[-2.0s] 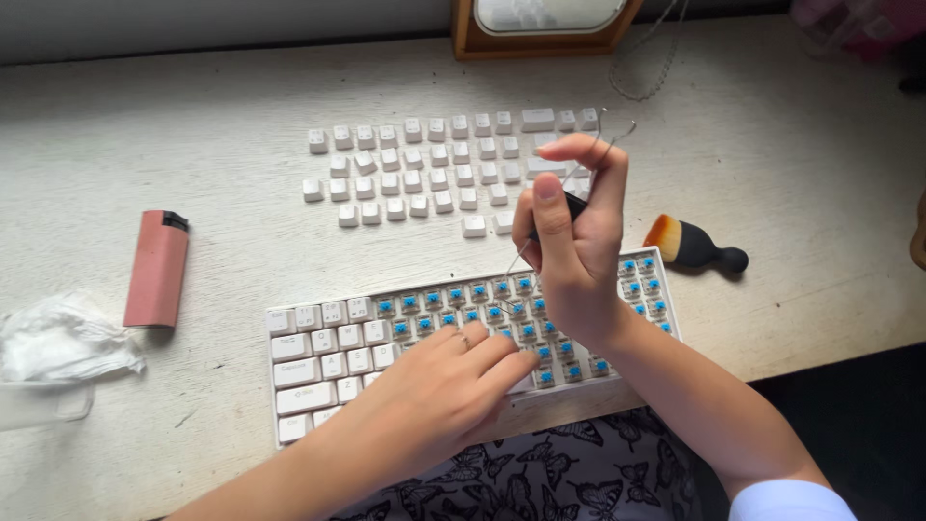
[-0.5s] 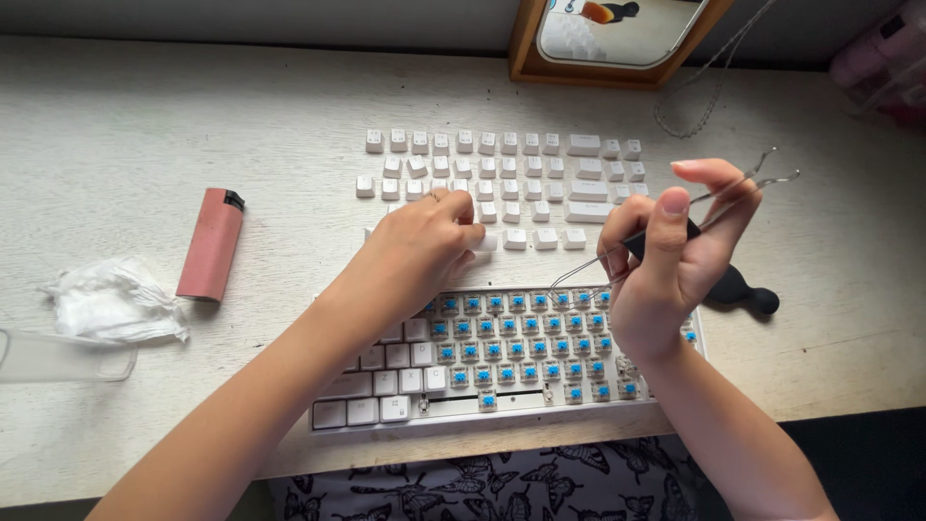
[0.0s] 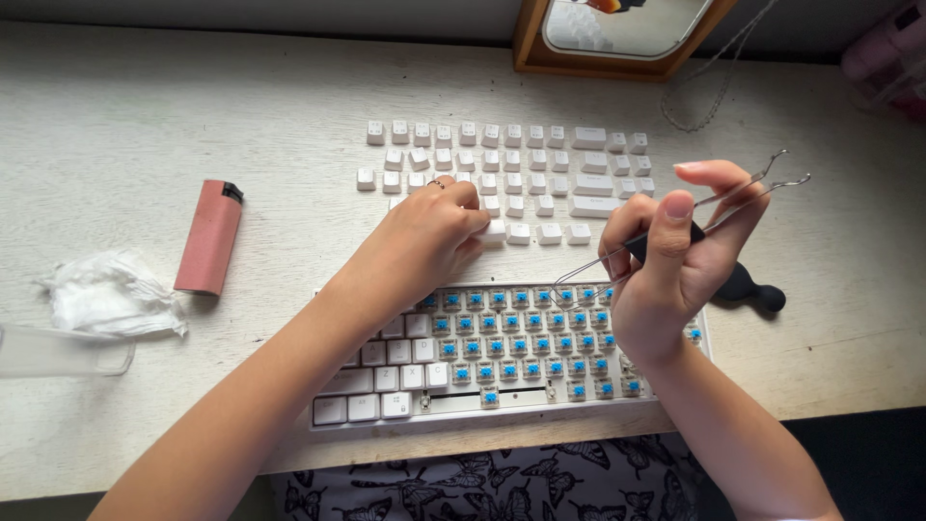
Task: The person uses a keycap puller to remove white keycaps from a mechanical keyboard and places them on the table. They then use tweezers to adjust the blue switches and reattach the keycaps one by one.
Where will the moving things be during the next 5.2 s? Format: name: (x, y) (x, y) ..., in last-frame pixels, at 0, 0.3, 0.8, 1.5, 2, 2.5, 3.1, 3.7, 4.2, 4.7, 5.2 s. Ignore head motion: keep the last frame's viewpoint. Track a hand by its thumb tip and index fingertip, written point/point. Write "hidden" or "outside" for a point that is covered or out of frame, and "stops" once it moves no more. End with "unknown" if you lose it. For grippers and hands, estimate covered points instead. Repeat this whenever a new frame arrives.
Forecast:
black-handled wire keycap puller: (664, 242) (634, 245) (543, 343) (498, 380) (504, 334) (490, 372) (503, 417) (542, 306) (537, 314) (602, 304) (632, 297)
white space bar keycap: (485, 232) (454, 232) stops
small white keycap: (437, 375) (437, 375) (437, 375) (437, 375) (437, 375) (437, 375) (443, 359) (450, 342) (456, 349) (463, 278) (361, 209)
left hand: (481, 247)/(480, 232) (462, 269)/(453, 252) (402, 386)/(397, 303) (406, 372)/(402, 309) (437, 408)/(461, 365) (439, 390)/(448, 362) (447, 402)/(446, 368) (465, 362)/(470, 317) (459, 367)/(491, 357) (444, 306)/(480, 264) (366, 221)/(370, 201)
right hand: (679, 207)/(679, 197) (666, 228)/(648, 211) (573, 367)/(548, 332) (510, 411)/(484, 358) (511, 349)/(502, 293) (500, 387)/(490, 342) (500, 431)/(485, 397) (556, 324)/(558, 271) (562, 325)/(551, 273) (620, 333)/(630, 271) (653, 319)/(658, 268)

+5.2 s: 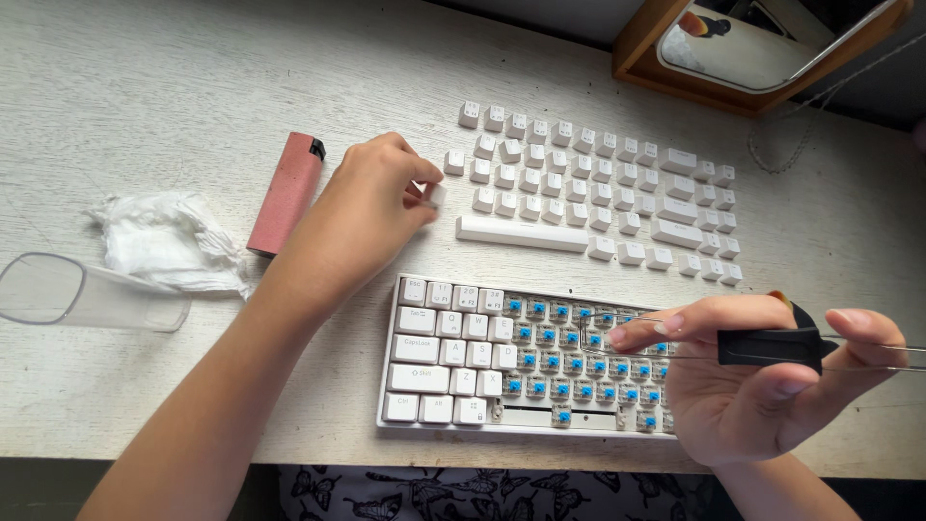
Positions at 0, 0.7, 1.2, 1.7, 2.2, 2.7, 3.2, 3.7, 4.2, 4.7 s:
black-handled wire keycap puller: (768, 349) (734, 343) (612, 374) (577, 375) (609, 296) (606, 345) (605, 406) (648, 342) (667, 353) (647, 350)
small white keycap: (434, 194) hidden hidden (460, 194) stops
small white keycap: (505, 356) (505, 356) (505, 356) (505, 356) (524, 350) (518, 351) (521, 350) (472, 244) (435, 163) (437, 162)
left hand: (435, 208)/(441, 186) (459, 199)/(460, 196) (509, 264)/(510, 248) (501, 378)/(519, 340) (505, 366)/(519, 337) (511, 365)/(504, 332) (515, 362)/(493, 345) (457, 194)/(437, 200) (419, 167)/(408, 170) (415, 161)/(416, 170)
right hand: (792, 377)/(809, 326) (755, 364)/(775, 307) (599, 388)/(625, 345) (571, 396)/(571, 349) (618, 302)/(621, 257) (609, 365)/(627, 320) (574, 414)/(564, 371) (649, 356)/(682, 314) (664, 366)/(697, 316) (644, 371)/(679, 320)

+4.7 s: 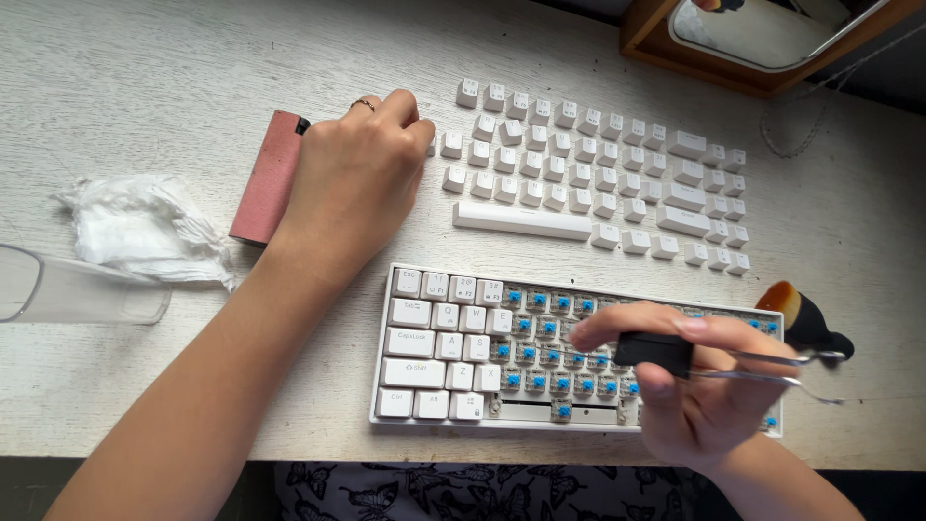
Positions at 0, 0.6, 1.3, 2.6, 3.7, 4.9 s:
black-handled wire keycap puller: (653, 353) (582, 340) (584, 299) (550, 332) (590, 273) (749, 291)
small white keycap: (499, 321) (499, 321) (499, 321) (499, 321) (513, 318) (492, 281)
left hand: (407, 144)/(407, 154) (468, 347)/(489, 309) (486, 345)/(496, 312) (476, 353)/(495, 301) (482, 349)/(486, 303) (493, 277)/(504, 271)
right hand: (649, 375)/(688, 323) (574, 359)/(602, 326) (586, 312)/(591, 264) (550, 348)/(559, 304) (592, 279)/(589, 234) (769, 299)/(778, 240)

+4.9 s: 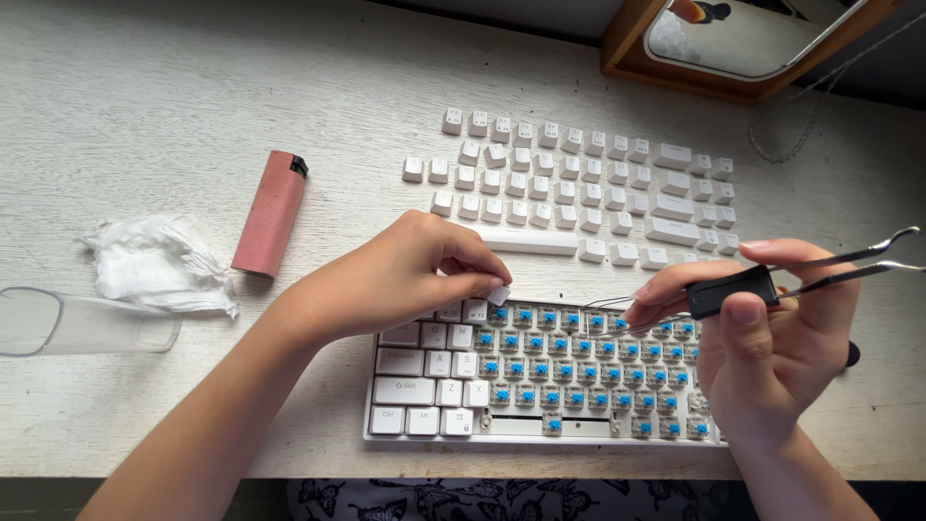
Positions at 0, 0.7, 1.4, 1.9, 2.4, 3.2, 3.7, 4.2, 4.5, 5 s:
black-handled wire keycap puller: (731, 292) (735, 295) (726, 297) (725, 298) (676, 313) (529, 308) (521, 229) (562, 196) (622, 269) (702, 325)
small white keycap: (498, 294) (439, 155) (392, 169) (399, 168) (405, 166) (414, 164) stops
small white keycap: (475, 310) (475, 310) (475, 310) (475, 310) (475, 310) (475, 310) (507, 309) (540, 309) (554, 305) (581, 297)
left hand: (496, 290)/(508, 284) (428, 164)/(445, 147) (393, 175)/(400, 157) (398, 172)/(404, 156) (437, 188)/(466, 163) (472, 331)/(485, 299) (497, 323)/(508, 288) (513, 324)/(500, 290) (530, 326)/(526, 287) (583, 332)/(592, 297)
right hand: (748, 300)/(756, 244) (748, 301)/(760, 250) (738, 301)/(751, 254) (738, 301)/(750, 250) (677, 327)/(717, 280) (523, 329)/(529, 287) (511, 264)/(505, 192) (547, 222)/(537, 171) (595, 300)/(629, 235) (690, 351)/(746, 309)

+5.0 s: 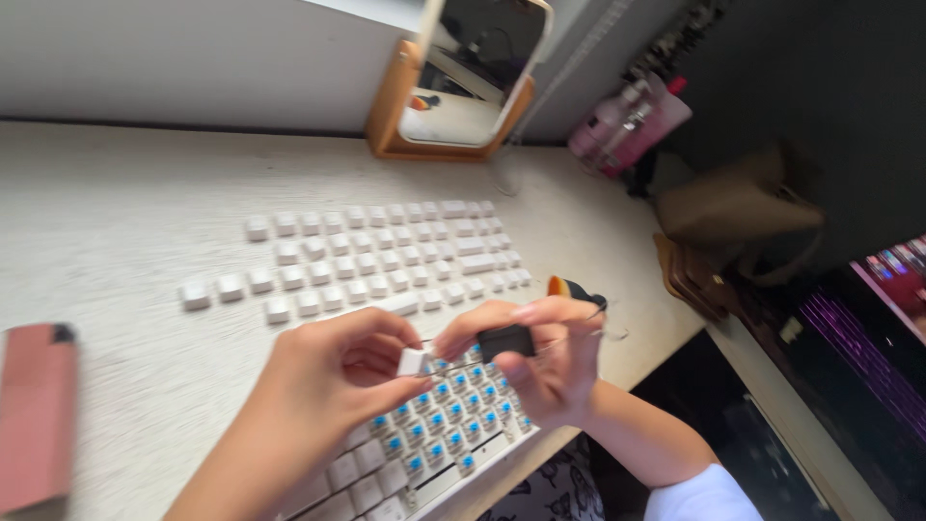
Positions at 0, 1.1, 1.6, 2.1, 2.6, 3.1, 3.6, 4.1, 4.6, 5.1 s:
black-handled wire keycap puller: (505, 343) (514, 293) (520, 291) (520, 310) (504, 329) (513, 337) (487, 359) (356, 401) (303, 383) (269, 400)
small white keycap: (415, 362) (421, 362) (411, 342) (210, 244) (173, 229) (162, 237) (165, 261) stops
left hand: (427, 385)/(421, 350) (433, 392)/(438, 352) (413, 365)/(422, 325) (221, 259)/(209, 231) (170, 238)/(157, 219) (170, 245)/(138, 213) (273, 432)/(260, 409) (276, 481)/(257, 442) (142, 388)/(122, 382) (258, 487)/(241, 438)
right hand: (506, 364)/(524, 320) (522, 300)/(530, 247) (527, 295)/(534, 248) (526, 317)/(534, 268) (506, 337)/(513, 288) (510, 340)/(519, 289) (479, 373)/(493, 338) (349, 428)/(381, 366) (286, 426)/(324, 392) (267, 448)/(277, 407)

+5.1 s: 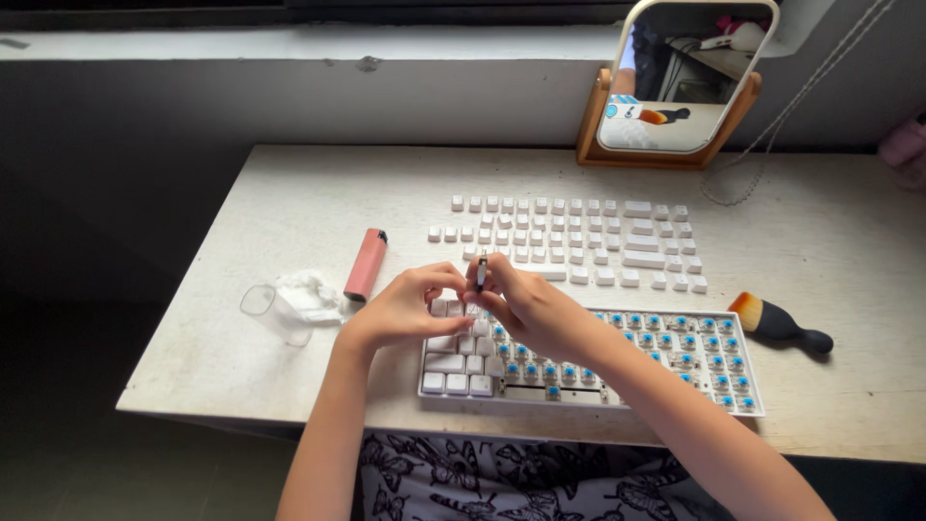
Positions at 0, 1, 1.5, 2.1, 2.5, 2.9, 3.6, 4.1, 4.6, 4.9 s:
black-handled wire keycap puller: (480, 275) (492, 276) (462, 256) (497, 306) (479, 256) (477, 282) (487, 273) (496, 272) (496, 256) (494, 249)
left hand: (469, 325)/(472, 303) (471, 326)/(467, 305) (468, 321)/(470, 295) (463, 330)/(481, 309) (477, 330)/(474, 311) (464, 326)/(471, 306) (479, 318)/(476, 307) (488, 323)/(478, 309) stops
right hand: (474, 299)/(483, 281) (484, 302)/(478, 271) (465, 285)/(451, 249) (494, 328)/(483, 307) (479, 276)/(462, 241) (484, 310)/(471, 280) (486, 304)/(470, 259) (483, 300)/(494, 275) (489, 281)/(487, 250) (489, 265)/(485, 238)

